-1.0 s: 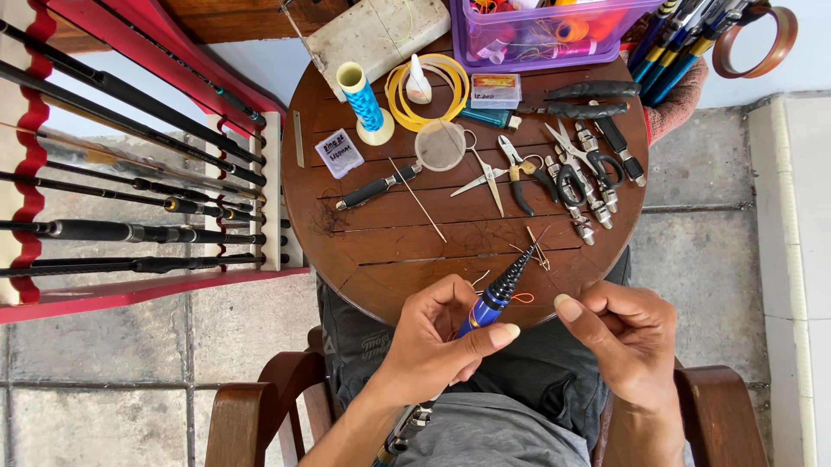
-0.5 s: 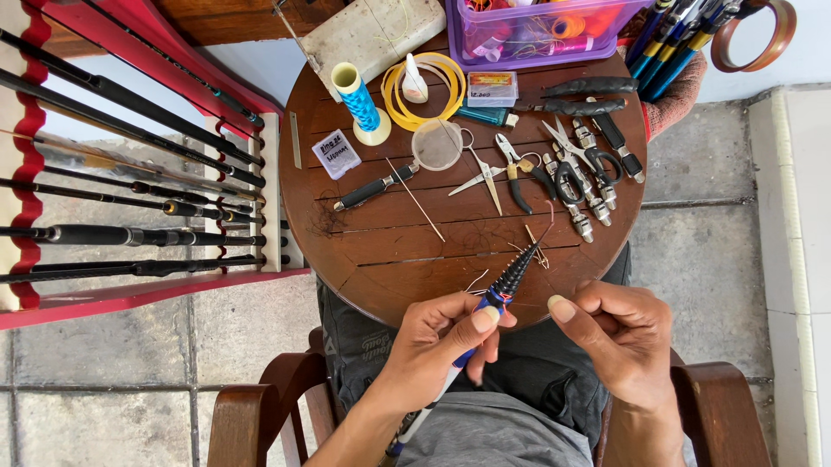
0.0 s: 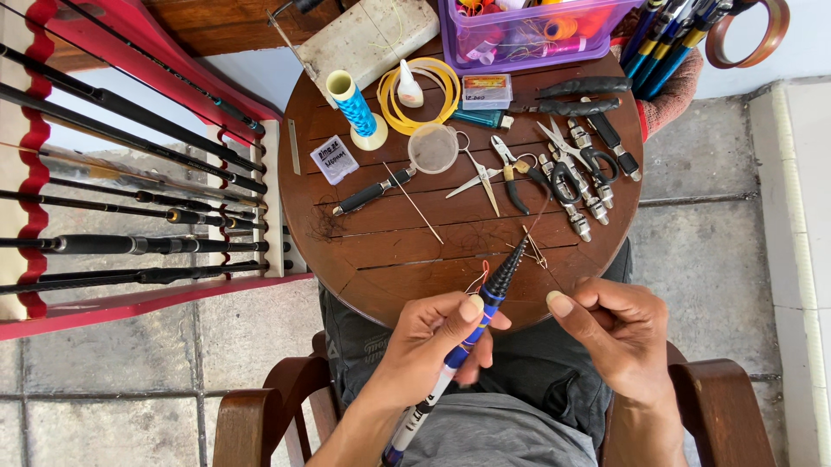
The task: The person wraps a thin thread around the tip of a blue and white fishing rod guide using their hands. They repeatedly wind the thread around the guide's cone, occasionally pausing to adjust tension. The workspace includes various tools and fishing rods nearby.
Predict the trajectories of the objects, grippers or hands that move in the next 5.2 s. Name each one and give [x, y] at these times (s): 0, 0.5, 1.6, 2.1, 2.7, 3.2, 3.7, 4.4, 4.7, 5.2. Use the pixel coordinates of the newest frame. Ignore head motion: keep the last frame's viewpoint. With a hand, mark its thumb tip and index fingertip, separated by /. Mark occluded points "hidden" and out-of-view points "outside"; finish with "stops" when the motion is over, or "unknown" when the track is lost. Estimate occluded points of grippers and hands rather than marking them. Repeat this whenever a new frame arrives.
blue and white telescopic fishing rod: [466, 341] [470, 342] [473, 349] [471, 365] [479, 368] [483, 364] [479, 349] [482, 346] [483, 349] [486, 341]
thin orange thread: [484, 276] [517, 284] [518, 302] [518, 326] [515, 320] [511, 311] [510, 291] [513, 288] [511, 295] [513, 297]
left hand: [480, 309]/[501, 328] [487, 311]/[506, 324] [491, 306]/[500, 354] [486, 315]/[505, 363] [516, 346]/[502, 351] [500, 316]/[528, 355] [504, 331]/[507, 315] [484, 313]/[478, 301] [488, 307]/[482, 332] [504, 332]/[494, 273]
right hand: [554, 300]/[600, 334] [549, 302]/[593, 338] [546, 336]/[543, 319] [536, 352]/[531, 334] [541, 332]/[532, 314] [527, 316]/[501, 297] [528, 288]/[507, 286] [533, 289]/[513, 279] [535, 292]/[514, 292] [535, 295]/[514, 294]

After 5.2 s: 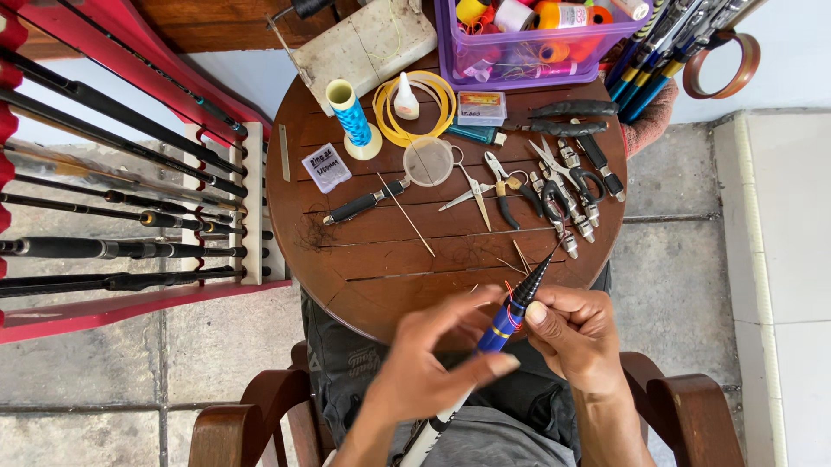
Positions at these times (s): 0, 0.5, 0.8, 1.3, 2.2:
blue and white telescopic fishing rod: [483, 357] [478, 351] [471, 342] [422, 333] [375, 346]
black-handled scissors: [561, 174] [561, 174] [561, 174] [568, 169] [456, 306]
thin orange thread: [510, 313] [502, 308] [493, 297] [469, 278] [415, 286]
left hand: [503, 349]/[494, 289] [515, 353]/[502, 295] [506, 336]/[493, 288] [445, 304]/[441, 275] [395, 307]/[384, 283]
right hand: [532, 311]/[509, 309] [522, 308]/[534, 337] [513, 298]/[506, 319] [577, 198]/[584, 171] [470, 319]/[438, 308]

